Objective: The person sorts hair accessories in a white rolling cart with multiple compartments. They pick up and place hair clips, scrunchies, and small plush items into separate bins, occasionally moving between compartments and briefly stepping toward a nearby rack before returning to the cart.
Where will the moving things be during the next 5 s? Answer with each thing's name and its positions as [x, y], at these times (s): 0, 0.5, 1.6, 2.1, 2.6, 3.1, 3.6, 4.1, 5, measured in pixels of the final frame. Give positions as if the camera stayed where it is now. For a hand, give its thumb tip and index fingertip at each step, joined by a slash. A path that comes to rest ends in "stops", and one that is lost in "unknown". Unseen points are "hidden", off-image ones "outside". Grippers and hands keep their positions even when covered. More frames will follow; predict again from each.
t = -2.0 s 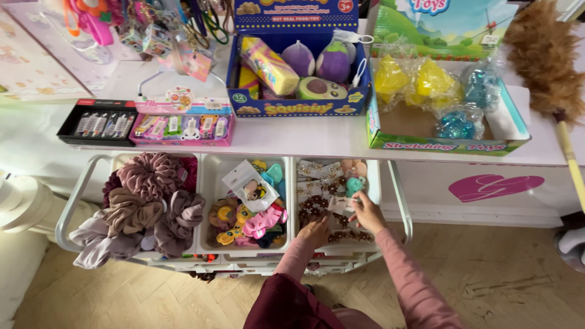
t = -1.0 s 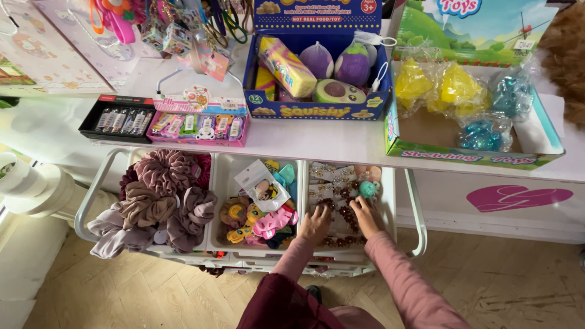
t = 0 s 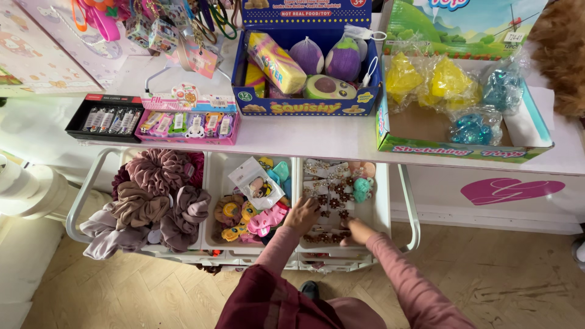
brown flower hair clip card: [336, 235] [346, 216] [350, 225] [354, 225] [349, 219] [348, 220] [346, 222] [342, 222] [337, 224]
left hand: [311, 216]/[315, 212] [320, 242]/[319, 229] [333, 236]/[333, 212] [333, 239]/[333, 215] [331, 242]/[334, 214] [333, 234]/[332, 208] [335, 236]/[337, 211] [336, 229]/[331, 212] [329, 227]/[322, 199]
right hand: [341, 240]/[349, 228] [349, 214]/[349, 208] [369, 226]/[364, 226] [363, 220]/[360, 220] [348, 226]/[360, 216] [355, 220]/[362, 214] [362, 222]/[364, 220] [356, 227]/[354, 214] [352, 227]/[346, 216]

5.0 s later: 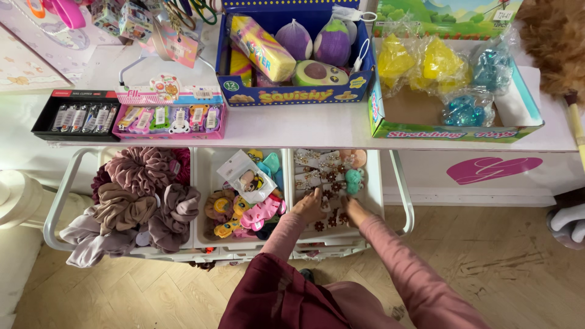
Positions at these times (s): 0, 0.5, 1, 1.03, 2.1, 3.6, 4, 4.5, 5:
brown flower hair clip card: [335, 214] [339, 208] [339, 211] [339, 212] [326, 221] [319, 213] [319, 219] [331, 215] [316, 214]
left hand: [324, 215]/[316, 187] [329, 223]/[321, 199] [330, 232]/[329, 206] [330, 232]/[329, 206] [301, 225]/[317, 190] [307, 190]/[308, 184] [307, 191]/[312, 189] [303, 219]/[307, 196] [309, 191]/[312, 185]
right hand: [346, 214]/[340, 203] [351, 209]/[350, 198] [335, 197]/[333, 178] [336, 197]/[333, 179] [335, 211]/[338, 192] [330, 218]/[319, 204] [320, 219]/[314, 210] [338, 206]/[344, 203] [311, 216]/[316, 205]

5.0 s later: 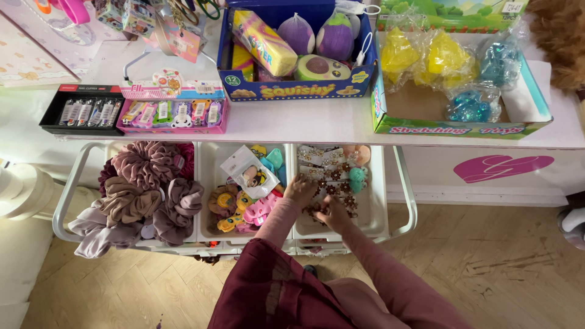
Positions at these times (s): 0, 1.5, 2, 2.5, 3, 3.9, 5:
white hair clip packet: [250, 173] [250, 173] [250, 173] [250, 173] [250, 173] [249, 177] [261, 247]
brown flower hair clip card: [319, 211] [314, 217] [313, 219] [313, 218] [322, 225] stops
left hand: [312, 188]/[316, 183] [306, 186]/[315, 182] [304, 185]/[311, 183] [307, 196]/[309, 188] [317, 197]/[316, 179] [273, 215]/[270, 203] [237, 277]/[250, 279]
right hand: [314, 214]/[320, 202] [320, 209]/[322, 199] [316, 211]/[318, 215] [321, 216]/[319, 212] [349, 197]/[348, 187] [267, 187]/[278, 171] [281, 262]/[285, 253]

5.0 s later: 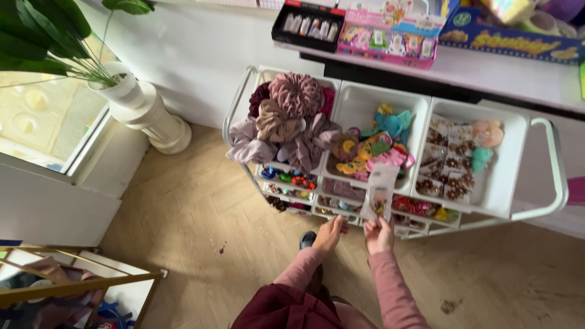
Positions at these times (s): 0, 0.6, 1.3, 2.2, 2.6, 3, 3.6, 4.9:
white hair clip packet: [379, 193] [351, 228] hidden hidden hidden hidden hidden hidden
dark brown headband: hidden hidden hidden [359, 201] [384, 258] outside outside outside
left hand: [340, 216]/[346, 223] [338, 251]/[333, 246] [322, 212]/[320, 210] [328, 219]/[324, 219] [366, 258]/[358, 250] outside outside outside
right hand: [380, 215]/[384, 208] [358, 240]/[361, 235] [350, 191]/[352, 189] [365, 209]/[368, 209] [382, 279]/[385, 272] outside outside outside

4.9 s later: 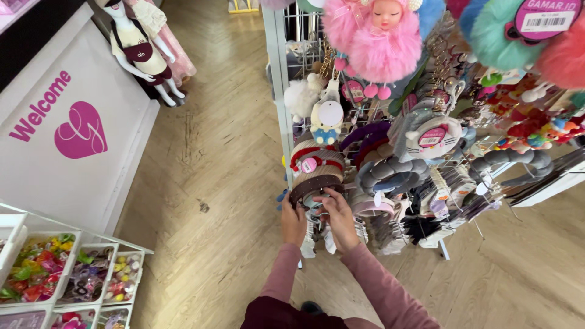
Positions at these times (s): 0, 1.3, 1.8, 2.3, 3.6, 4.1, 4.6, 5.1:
dark brown headband: [316, 186] [347, 167] hidden hidden hidden hidden hidden hidden
teal scrunchie with yellow character: outside outside outside outside outside outside [8, 267] [9, 264]
left hand: [298, 205]/[289, 192] [207, 240]/[209, 239] [117, 312]/[116, 312] [43, 326]/[28, 328] outside outside [9, 305]/outside [12, 310]/[0, 313]
right hand: [327, 201]/[324, 190] [234, 233]/[237, 237] [136, 295]/[137, 295] [57, 289]/[43, 288] [9, 307]/outside [14, 278]/[20, 279] [31, 260]/[31, 262] [24, 251]/[30, 255]

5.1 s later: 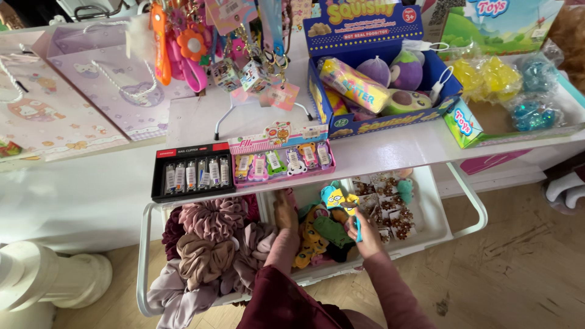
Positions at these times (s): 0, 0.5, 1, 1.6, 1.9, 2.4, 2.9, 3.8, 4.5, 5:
pink patterned scrunchie: [287, 196] [287, 203] [288, 210] [270, 206] [271, 208] stops
teal scrunchie with yellow character: [342, 203] [329, 227] [333, 233] [329, 223] [327, 218] [324, 210] [320, 213] [319, 211] [323, 215] [315, 220]
teal scrunchie with yellow character: hidden hidden hidden hidden hidden [337, 244] [337, 244] [298, 222] [300, 213] [306, 223]
left hand: [296, 203]/[292, 196] [298, 203]/[288, 198] [283, 198]/[279, 191] [279, 210]/[277, 197] [292, 215]/[293, 205] [314, 219]/[311, 211] [320, 222]/[319, 208] [290, 210]/[286, 206] [297, 210]/[297, 202] [299, 216]/[304, 212]
right hand: [358, 210]/[353, 215] [322, 228]/[325, 215] [294, 211]/[291, 208] [317, 207]/[320, 201] [311, 216]/[319, 204] [328, 203]/[330, 202] [325, 208]/[318, 209] [322, 217]/[328, 214] [321, 216]/[328, 212] [311, 227]/[314, 214]

